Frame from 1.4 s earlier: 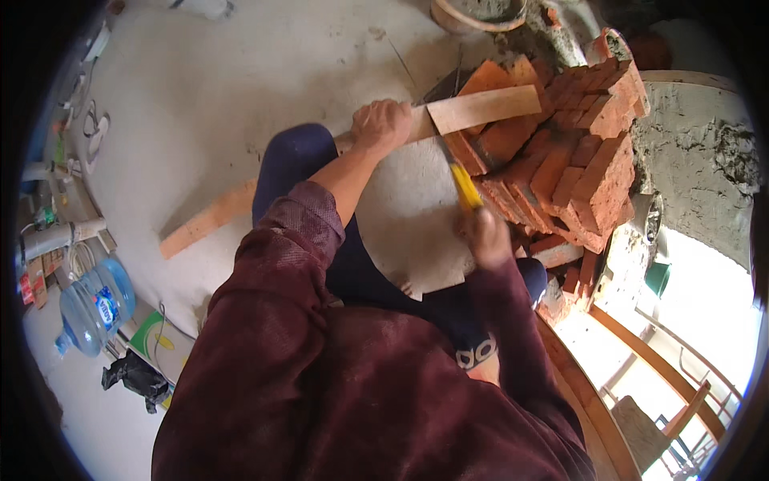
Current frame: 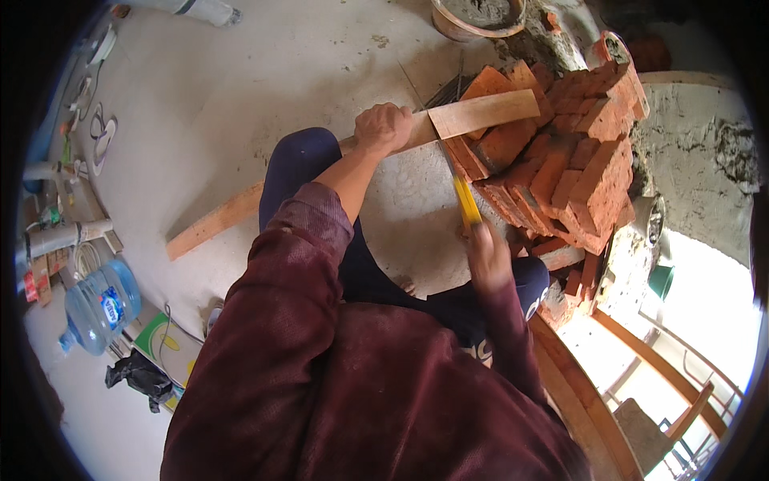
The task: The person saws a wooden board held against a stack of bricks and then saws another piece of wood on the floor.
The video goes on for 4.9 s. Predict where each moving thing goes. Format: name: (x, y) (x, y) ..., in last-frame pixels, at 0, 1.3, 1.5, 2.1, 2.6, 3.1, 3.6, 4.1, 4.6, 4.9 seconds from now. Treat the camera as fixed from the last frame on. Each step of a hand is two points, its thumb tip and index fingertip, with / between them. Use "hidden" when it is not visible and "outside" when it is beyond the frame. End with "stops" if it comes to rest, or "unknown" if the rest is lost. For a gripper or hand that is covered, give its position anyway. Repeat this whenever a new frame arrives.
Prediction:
hand saw with yellow and black handle: (461, 190) (496, 270) (469, 204) (466, 175) (450, 147) (454, 166) (462, 148) (469, 210) (489, 281) (460, 183)
weathered wooden board: (344, 149) (343, 149) (343, 152) (355, 147) (346, 148) (338, 161) (353, 151) (342, 157) (336, 163) (340, 158)
left hand: (408, 109)/(396, 118) (400, 109)/(388, 119) (404, 117)/(393, 125) (418, 123)/(406, 127) (416, 139)/(404, 113) (395, 175)/(400, 151) (418, 147)/(410, 134) (410, 154)/(403, 141) (404, 155)/(395, 142) (411, 147)/(403, 137)
right hand: (481, 232)/(475, 230) (524, 319)/(499, 316) (485, 240)/(476, 235) (485, 214)/(470, 216) (470, 174)/(459, 182) (464, 209)/(460, 205) (475, 181)/(468, 186) (486, 255)/(477, 254) (502, 333)/(492, 318) (475, 233)/(471, 226)

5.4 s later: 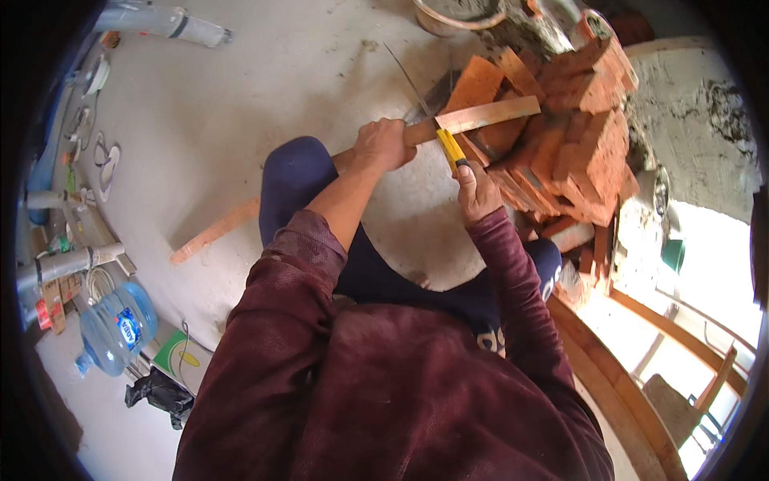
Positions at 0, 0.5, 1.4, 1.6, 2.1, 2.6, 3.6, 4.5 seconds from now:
hand saw with yellow and black handle: (445, 136) (441, 148) (483, 260) (471, 221) (493, 293) (474, 245) (445, 127) (451, 128)
weathered wooden board: (344, 160) (335, 162) (326, 171) (324, 175) (328, 169) (325, 166) (332, 144) (343, 145)
left hand: (408, 146)/(399, 137) (400, 149)/(390, 141) (391, 160)/(382, 151) (385, 165)/(377, 155) (393, 157)/(383, 147) (389, 155)/(377, 143) (411, 130)/(394, 113) (423, 130)/(401, 117)
right hand: (459, 169)/(460, 165) (463, 185)/(456, 190) (507, 313)/(493, 305) (497, 266)/(485, 261) (519, 339)/(503, 324) (498, 296)/(488, 294) (465, 152)/(461, 151) (472, 156)/(469, 151)

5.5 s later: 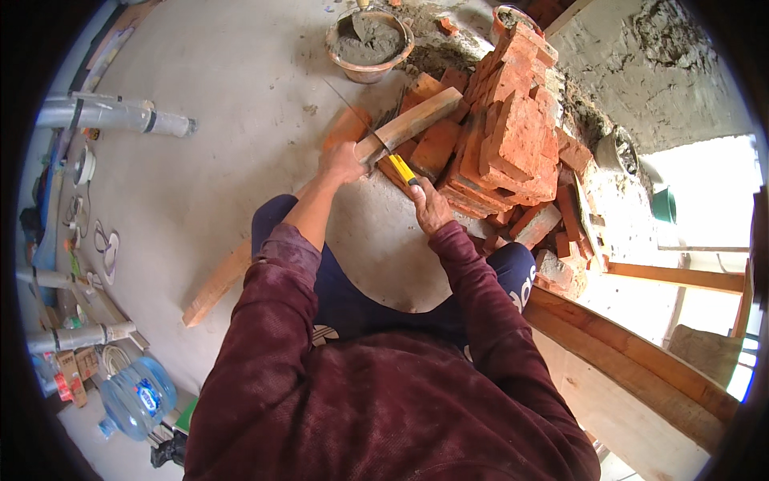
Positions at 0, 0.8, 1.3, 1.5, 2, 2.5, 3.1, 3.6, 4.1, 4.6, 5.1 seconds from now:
hand saw with yellow and black handle: (395, 160) (293, 153) (288, 155) (293, 158) (317, 168) (338, 178) (330, 170) (389, 218) (390, 221) (368, 197) (370, 191)
weathered wooden board: (304, 192) (235, 203) (227, 209) (203, 239) (226, 236) (259, 223) (264, 201) (249, 228) (246, 228) (252, 231) (251, 233)
red clay brick: (435, 148) (434, 138) (415, 147) (356, 178) (312, 189) stops
left hand: (367, 169)/(354, 153) (264, 176)/(256, 165) (253, 179)/(243, 172) (254, 186)/(244, 178) (278, 185)/(269, 172) (309, 190)/(297, 172) (310, 182)/(289, 162) (293, 168)/(283, 183) (292, 178)/(281, 186) (285, 165)/(263, 167) (288, 172)/(264, 166)
right hand: (413, 186)/(414, 183) (402, 148)/(430, 125) (394, 165)/(435, 140) (353, 202)/(368, 169) (380, 187)/(376, 186) (343, 196)/(350, 194) (332, 183)/(339, 184) (391, 233)/(393, 228) (394, 236)/(397, 240) (370, 215)/(377, 207) (378, 213)/(379, 209)

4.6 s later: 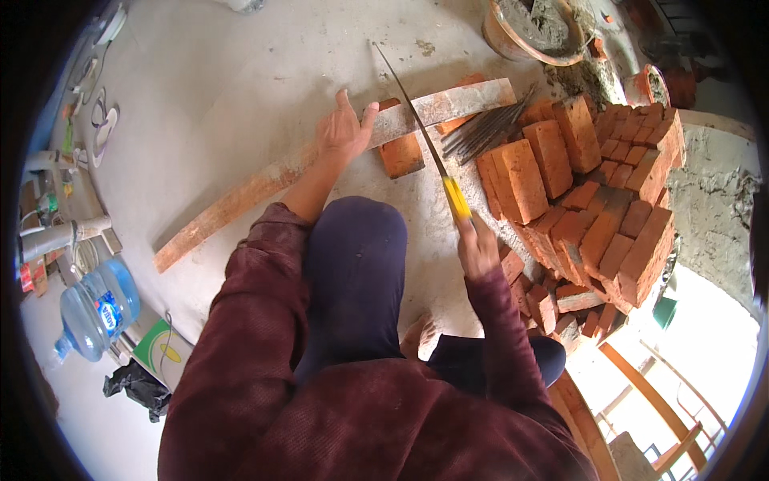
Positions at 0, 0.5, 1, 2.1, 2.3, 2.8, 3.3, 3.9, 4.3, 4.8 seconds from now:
hand saw with yellow and black handle: (449, 185) (450, 178) (452, 203) (440, 187) (456, 236) (458, 223) (513, 246) (527, 201) (536, 211) (536, 211)
weathered wooden board: (296, 165) (292, 167) (288, 171) (301, 156) (295, 160) (296, 163) (274, 160) (386, 108) (390, 105) hidden
yellowish wooden plank: hidden hidden hidden hidden hidden hidden hidden (441, 476) (441, 476) (402, 431)
left hand: (376, 102)/(341, 89) (374, 111)/(343, 88) (366, 112)/(339, 88) (388, 119)/(376, 116) (389, 122)/(376, 125) (389, 122)/(376, 125) (384, 123)/(379, 111) (389, 126)/(373, 91) (406, 129)/(402, 97) (446, 176)/(453, 145)
right hand: (463, 228)/(469, 216) (469, 227)/(468, 218) (466, 241)/(470, 228) (451, 227)/(446, 227) (467, 260)/(455, 263) (467, 252)/(461, 247) (500, 285)/(504, 278) (505, 220)/(510, 221) (479, 465)/(495, 458) (384, 402)/(381, 420)

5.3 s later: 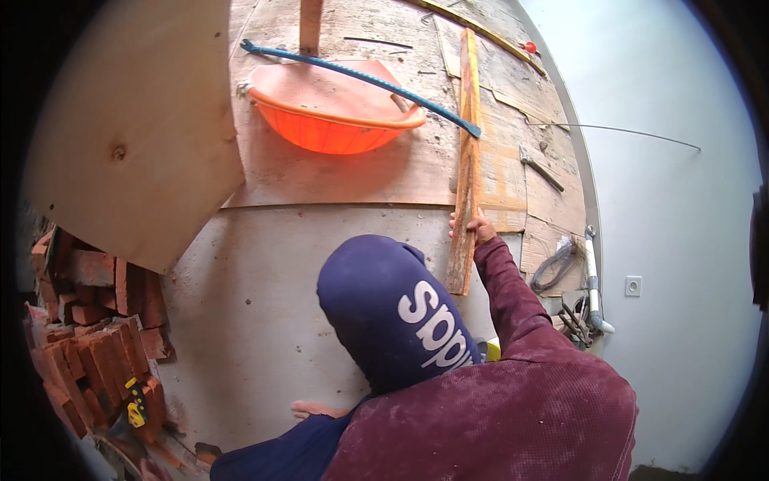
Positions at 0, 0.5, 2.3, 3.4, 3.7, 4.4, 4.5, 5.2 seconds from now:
weathered wooden board: hidden hidden outside outside (257, 464) (262, 454) (267, 455) (256, 414)
yellowish wooden plank: (469, 162) (472, 178) hidden (253, 439) (247, 391) (221, 348) (224, 349) (222, 288)
left hand: (150, 469)/(142, 464) (201, 361)/(201, 351) (295, 477)/outside outside (255, 447)/(228, 440) outside outside outside
right hand: (470, 224)/(465, 204) (463, 268)/(480, 254) unknown

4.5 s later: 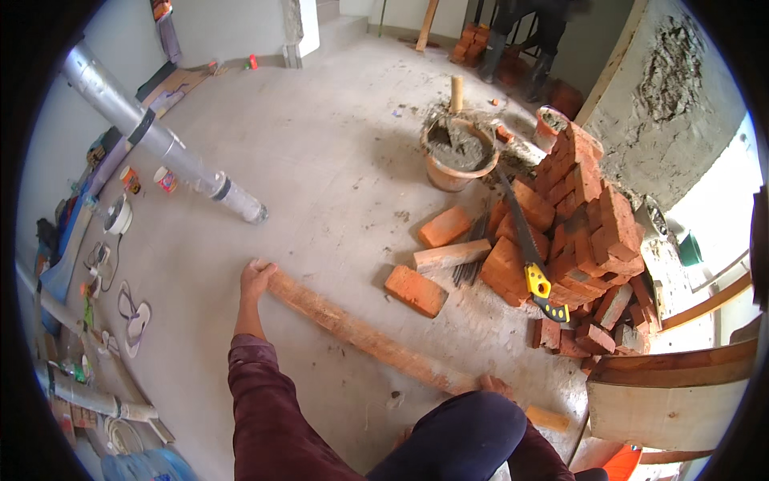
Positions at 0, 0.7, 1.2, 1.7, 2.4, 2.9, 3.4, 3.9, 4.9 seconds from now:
hand saw with yellow and black handle: (535, 274) (535, 274) (535, 274) (535, 274) (535, 274) (535, 274) (535, 274) (543, 285) (448, 309)
weathered wooden board: (375, 343) (418, 362) (406, 366) (396, 370) (333, 344) (324, 360) (329, 361) (337, 353) (325, 364)
yellowish wooden plank: (544, 418) (555, 412) (551, 418) (569, 416) (496, 231) (448, 255) (452, 256) stops
left hand: (277, 263)/(267, 259) (271, 267)/(264, 262) (396, 380)/(406, 347) (385, 388)/(392, 356) (301, 399)/(292, 362) (300, 403)/(294, 379) (303, 405)/(298, 370) (321, 361)/(300, 329) (400, 290)/(371, 305)
right hand: (480, 390)/(485, 382) (484, 400)/(485, 381) (477, 398)/(482, 388) (484, 399)/(488, 386) (385, 316)/(367, 307) (368, 334)/(348, 326) (543, 320)/(547, 283) (553, 318)/(550, 315) (472, 330)/(474, 334)

